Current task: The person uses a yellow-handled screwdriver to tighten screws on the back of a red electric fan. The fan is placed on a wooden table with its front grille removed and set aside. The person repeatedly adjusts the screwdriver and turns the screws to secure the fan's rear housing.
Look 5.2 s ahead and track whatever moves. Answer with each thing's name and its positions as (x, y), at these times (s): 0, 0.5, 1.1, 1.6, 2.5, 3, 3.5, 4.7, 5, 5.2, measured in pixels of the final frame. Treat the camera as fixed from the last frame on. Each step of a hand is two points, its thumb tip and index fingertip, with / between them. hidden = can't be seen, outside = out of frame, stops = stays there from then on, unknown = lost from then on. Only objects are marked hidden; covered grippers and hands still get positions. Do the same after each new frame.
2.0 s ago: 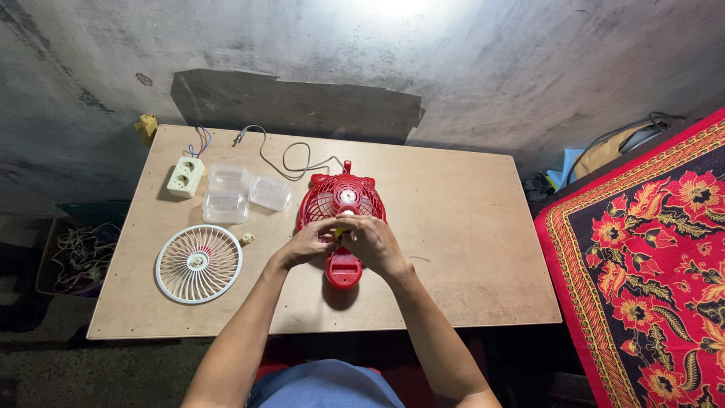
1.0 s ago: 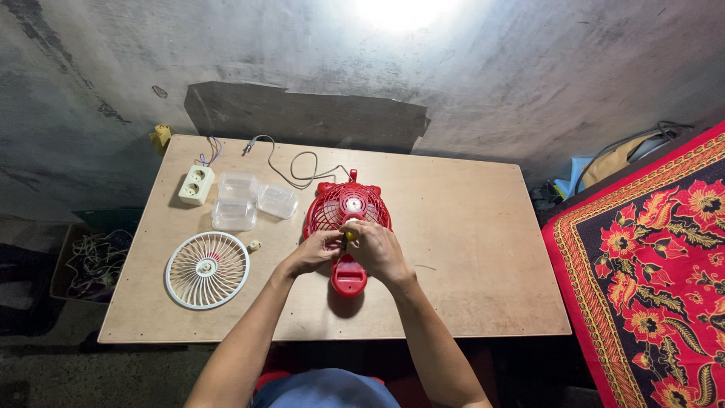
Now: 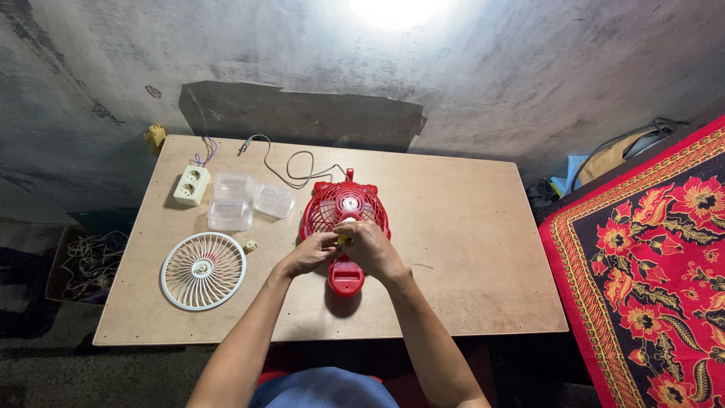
left hand: (343, 253)/(351, 242) (352, 247)/(339, 235) (340, 253)/(347, 246) (352, 246)/(340, 235) (351, 246)/(342, 236) (342, 249)/(350, 235) (350, 245)/(342, 230) (351, 250)/(344, 223) (341, 248)/(350, 236) (340, 248)/(345, 242)
right hand: (339, 241)/(332, 232) (338, 228)/(349, 235) (337, 250)/(327, 232) (336, 228)/(351, 228) (334, 226)/(346, 229) (338, 243)/(331, 225) (334, 227)/(351, 226) (336, 224)/(339, 222) (340, 236)/(327, 223) (324, 234)/(331, 209)

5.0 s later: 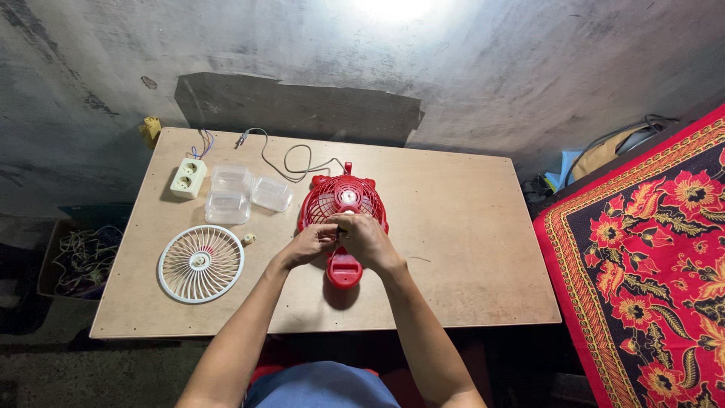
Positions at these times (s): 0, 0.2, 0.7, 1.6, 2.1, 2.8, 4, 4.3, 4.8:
left hand: (341, 245)/(349, 233) (340, 245)/(344, 239) (348, 243)/(340, 222) (348, 246)/(339, 231) (333, 246)/(344, 232) (348, 253)/(341, 218) (333, 248)/(348, 221) (334, 245)/(343, 232) (346, 250)/(346, 215)
right hand: (341, 233)/(327, 220) (325, 230)/(332, 205) (334, 226)/(342, 219) (333, 224)/(347, 222) (339, 237)/(324, 212) (331, 225)/(340, 226) (337, 235)/(330, 226) (333, 238)/(331, 207) (341, 229)/(334, 216)

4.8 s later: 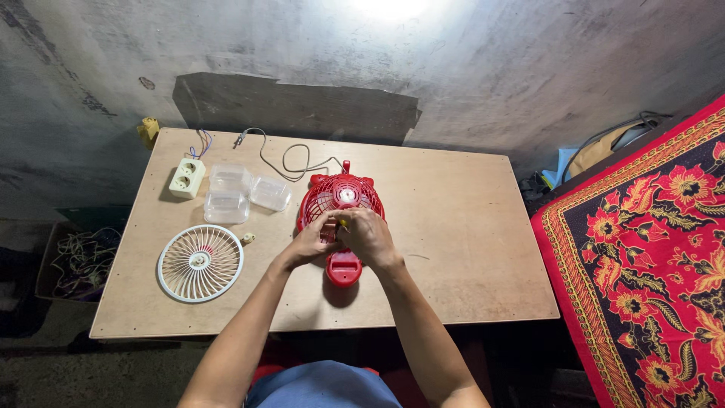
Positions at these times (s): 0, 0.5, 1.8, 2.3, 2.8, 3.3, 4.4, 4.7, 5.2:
left hand: (345, 248)/(345, 214) (338, 242)/(341, 230) (351, 235)/(340, 224) (335, 242)/(347, 224) (351, 241)/(341, 221) (337, 246)/(344, 230) (335, 239)/(336, 226) (342, 243)/(338, 219) (339, 241)/(342, 229)
right hand: (340, 227)/(333, 215) (327, 225)/(339, 200) (332, 221)/(347, 219) (337, 239)/(325, 223) (333, 224)/(346, 221) (332, 243)/(325, 220) (329, 223)/(343, 208) (333, 226)/(340, 217) (331, 228)/(336, 212)

